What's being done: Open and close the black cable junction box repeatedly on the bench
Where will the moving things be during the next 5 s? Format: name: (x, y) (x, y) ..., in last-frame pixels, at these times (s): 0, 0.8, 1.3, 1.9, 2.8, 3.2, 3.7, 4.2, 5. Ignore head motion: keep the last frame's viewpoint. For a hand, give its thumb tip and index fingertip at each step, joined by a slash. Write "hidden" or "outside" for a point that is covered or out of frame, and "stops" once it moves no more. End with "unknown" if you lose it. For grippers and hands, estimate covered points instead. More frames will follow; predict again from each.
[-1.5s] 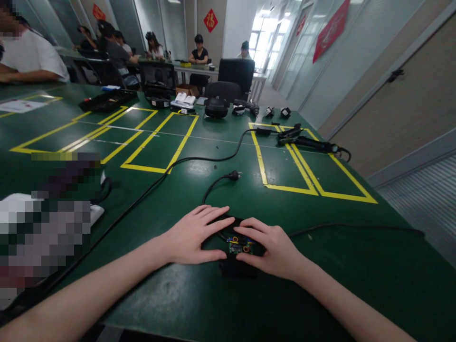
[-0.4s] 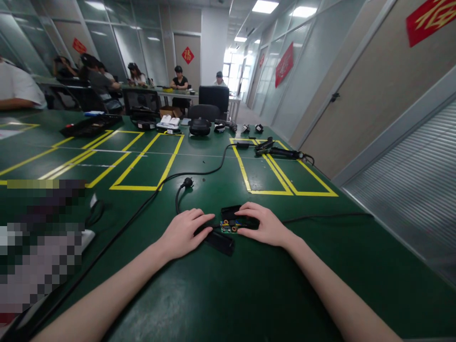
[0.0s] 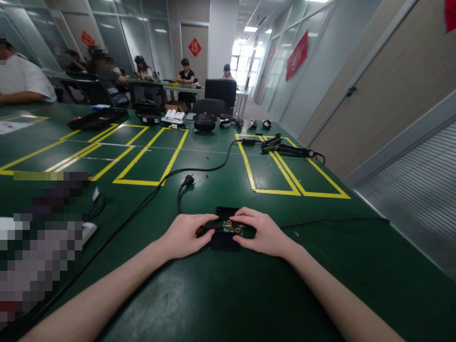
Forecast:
circuit board with black power cable: (232, 227) (229, 216) (227, 233) (227, 234) (227, 232) (227, 231) (227, 231) (227, 231) (228, 235)
black junction box lid: (227, 212) (227, 212) (227, 212) (227, 212) (227, 212) (227, 212) (227, 212) (230, 209) (229, 222)
left hand: (211, 231)/(219, 220) (206, 212)/(205, 219) (211, 228)/(210, 232) (213, 231)/(217, 231) (207, 229)/(214, 230) (208, 230)/(214, 232) (209, 229)/(215, 230) (217, 242)/(216, 235) (217, 240)/(223, 232)
right hand: (235, 238)/(226, 223) (243, 213)/(241, 215) (239, 227)/(241, 234) (238, 233)/(244, 235) (239, 227)/(244, 237) (238, 227)/(244, 237) (239, 226)/(245, 235) (238, 217)/(233, 204) (235, 229)/(234, 220)

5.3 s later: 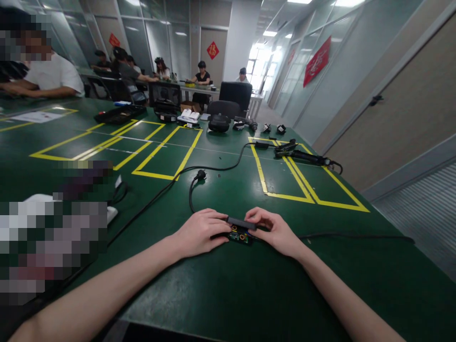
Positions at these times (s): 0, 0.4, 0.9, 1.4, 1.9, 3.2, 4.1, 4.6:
circuit board with black power cable: (239, 236) (238, 238) (241, 237) (240, 236) (238, 236) (235, 239) (229, 234) (228, 234)
black junction box lid: (242, 224) (242, 230) (242, 233) (241, 234) (239, 232) (236, 237) (229, 231) (228, 231)
black junction box base: (240, 239) (239, 242) (241, 242) (240, 241) (238, 240) (235, 243) (231, 240) (228, 238)
left hand: (227, 239)/(232, 236) (226, 242)/(239, 222) (226, 241)/(239, 229) (226, 242)/(239, 228) (230, 244)/(233, 229) (234, 246)/(237, 230) (235, 238)/(224, 238) (234, 244)/(221, 232)
right hand: (246, 232)/(254, 229) (248, 232)/(251, 231) (254, 238)/(248, 233) (251, 247)/(244, 234) (246, 245)/(235, 229) (233, 247)/(231, 234) (245, 237)/(228, 229) (236, 243)/(227, 228)

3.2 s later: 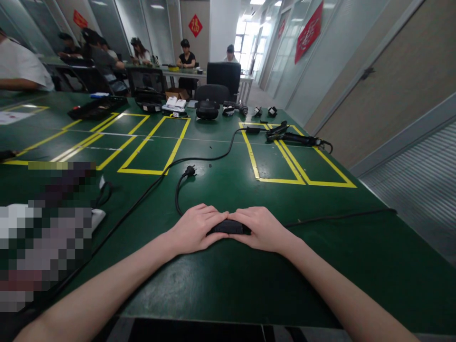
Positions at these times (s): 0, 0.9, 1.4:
left hand: (227, 234)/(230, 218) (228, 227)/(218, 227) (227, 232)/(214, 222)
right hand: (227, 235)/(225, 223) (238, 224)/(221, 219) (230, 231)/(221, 217)

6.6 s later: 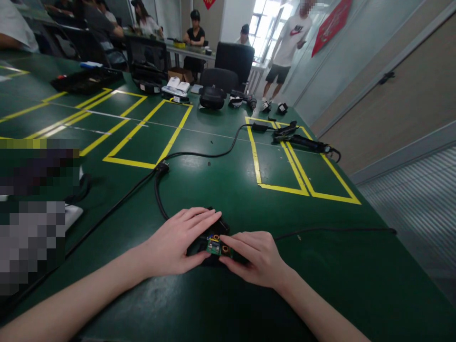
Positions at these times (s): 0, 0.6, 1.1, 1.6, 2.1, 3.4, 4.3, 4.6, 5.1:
circuit board with black power cable: (218, 245) (219, 236) (215, 243) (221, 235) (223, 229) (225, 239) (221, 234) stops
black junction box lid: (219, 225) (218, 216) (221, 212) stops
black junction box base: (213, 259) (211, 266) (203, 273) (213, 259) (213, 259) (213, 259) (221, 240) (221, 239) (221, 236)
left hand: (206, 251)/(222, 218) (207, 269)/(221, 216) (206, 271)/(223, 212) (214, 245)/(219, 214) (211, 226)/(215, 222) (203, 224)/(201, 230) (203, 226)/(206, 227) (203, 225)/(208, 226) (204, 225)/(205, 229)
right hand: (222, 256)/(218, 240) (221, 242)/(218, 230) (220, 247)/(216, 236) (221, 240)/(218, 220) (225, 232)/(225, 219) (245, 221)/(260, 238) (239, 226)/(235, 229) (239, 225)/(235, 225) (239, 228)/(234, 233)

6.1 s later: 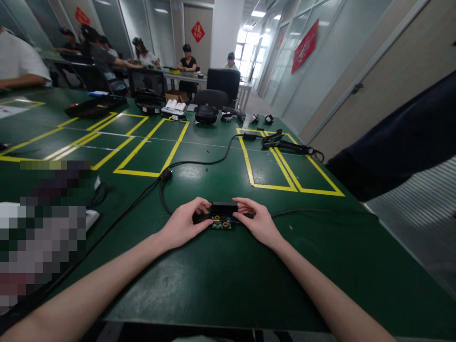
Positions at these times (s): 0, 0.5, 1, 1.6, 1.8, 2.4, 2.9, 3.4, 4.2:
circuit board with black power cable: (222, 223) (222, 223) (222, 223) (220, 227) (220, 227) (222, 231) (222, 232) (216, 229) (214, 228)
black junction box lid: (224, 208) (224, 215) (222, 221) (222, 223) (222, 223) (224, 228) (223, 229) (218, 226) (214, 225)
left hand: (211, 221)/(210, 209) (211, 222)/(213, 214) (213, 232)/(215, 220) (211, 235)/(216, 222) (213, 234)/(216, 222) (218, 235)/(220, 225) (221, 238)/(221, 225) (223, 235)/(214, 232) (223, 233)/(215, 227)
right hand: (233, 214)/(230, 203) (235, 219)/(228, 213) (233, 229)/(229, 219) (233, 233)/(229, 222) (231, 234)/(228, 222) (226, 236)/(221, 225) (224, 237)/(221, 226) (234, 233)/(219, 222) (225, 239)/(214, 222)

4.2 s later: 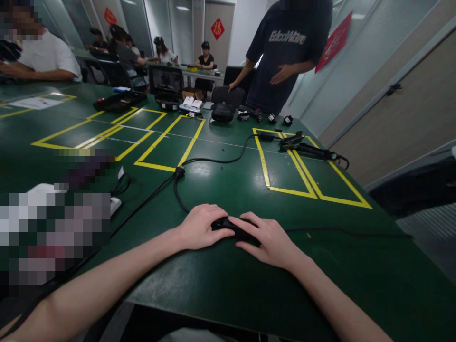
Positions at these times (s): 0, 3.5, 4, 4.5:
circuit board with black power cable: (229, 226) (333, 200) (340, 201) (291, 200)
black junction box lid: (228, 223) (337, 196) (340, 196) (292, 194)
black junction box base: (235, 234) (328, 202) (331, 202) (282, 204)
left hand: (236, 232)/(227, 225) (229, 232)/(232, 233) (229, 232)/(232, 234) (230, 231)/(234, 230)
right hand: (238, 238)/(227, 220) (333, 205)/(335, 203) (341, 203)/(346, 203) (288, 205)/(288, 199)

